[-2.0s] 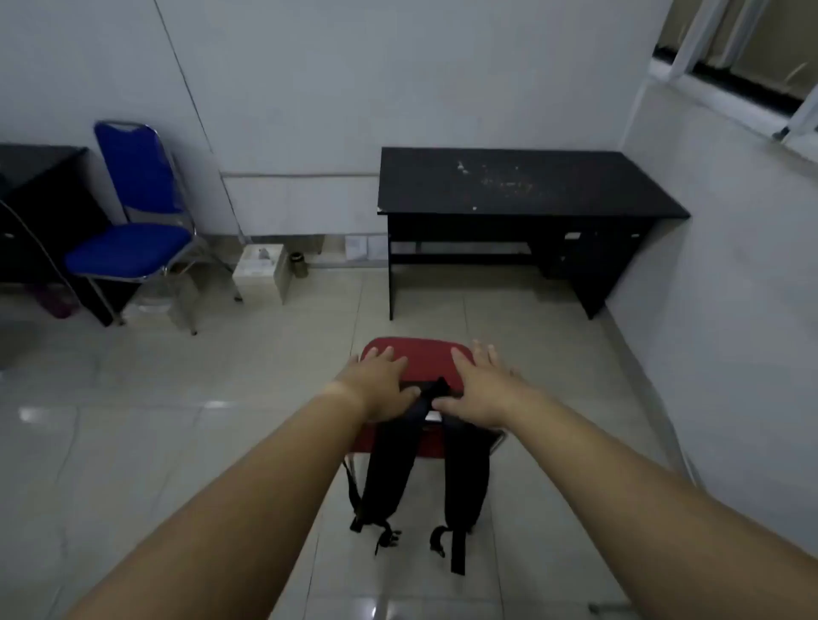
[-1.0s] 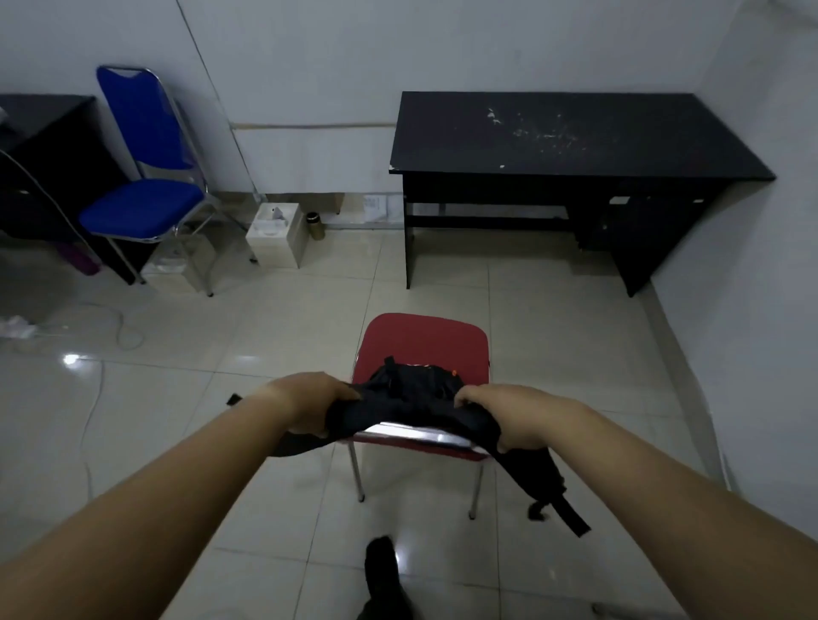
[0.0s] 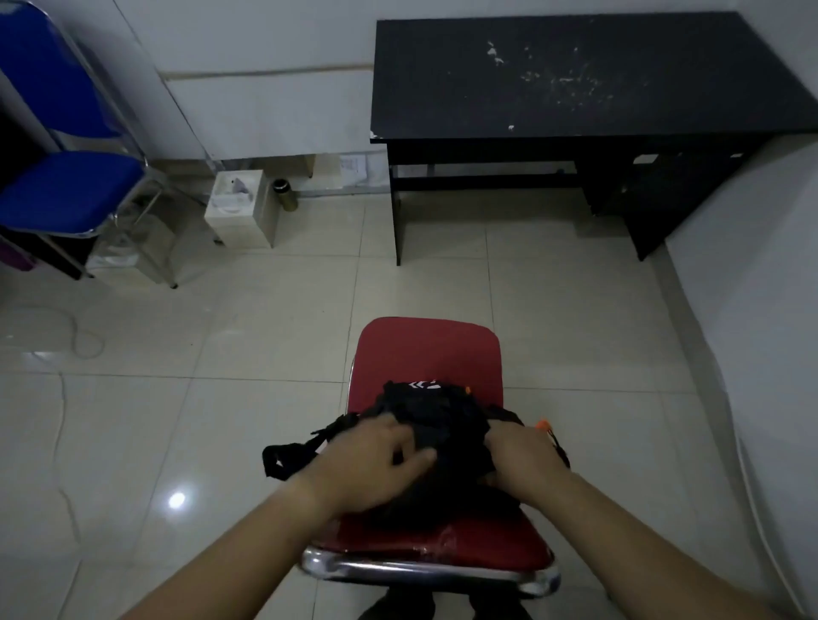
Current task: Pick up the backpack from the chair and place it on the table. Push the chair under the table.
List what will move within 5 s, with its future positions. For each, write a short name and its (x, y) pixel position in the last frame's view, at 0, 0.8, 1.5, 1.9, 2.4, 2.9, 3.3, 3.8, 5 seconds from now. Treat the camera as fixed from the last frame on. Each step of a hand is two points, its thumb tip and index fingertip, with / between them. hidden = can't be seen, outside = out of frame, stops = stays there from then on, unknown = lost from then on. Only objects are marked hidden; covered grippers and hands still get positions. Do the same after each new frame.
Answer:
black backpack: (435, 447) (423, 468) (444, 461) (586, 402) (817, 267) outside outside outside (713, 24)
left hand: (433, 454)/(410, 456) (412, 480)/(383, 447) (404, 425)/(402, 420) (541, 321)/(530, 320) (808, 150)/(778, 154) outside outside outside (722, 62)/(697, 44)
right hand: (481, 476)/(485, 449) (436, 483)/(473, 457) (485, 433)/(479, 410) (647, 348)/(634, 325) outside outside outside outside (729, 61)/(739, 37)

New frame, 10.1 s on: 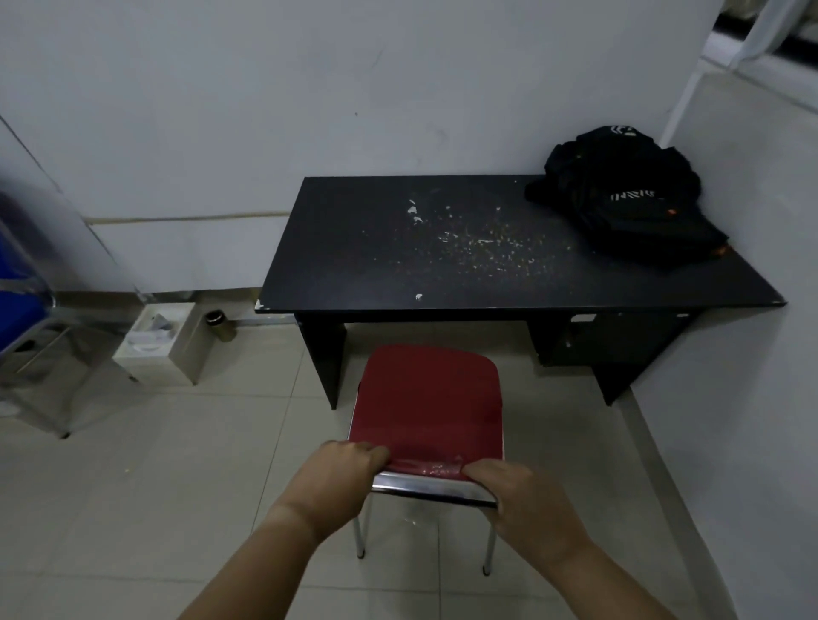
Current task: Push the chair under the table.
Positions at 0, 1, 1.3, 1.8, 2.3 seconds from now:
red chair with chrome frame: (429, 428) (428, 342) (425, 328) (469, 318) (467, 320)
left hand: (354, 470)/(379, 465) (391, 352)/(411, 352) (368, 335)/(385, 333) (420, 298)/(433, 299) (425, 300)/(434, 298)
right hand: (479, 511)/(465, 487) (489, 384)/(481, 358) (463, 360)/(456, 335) (503, 304)/(503, 296) (498, 308)/(513, 297)

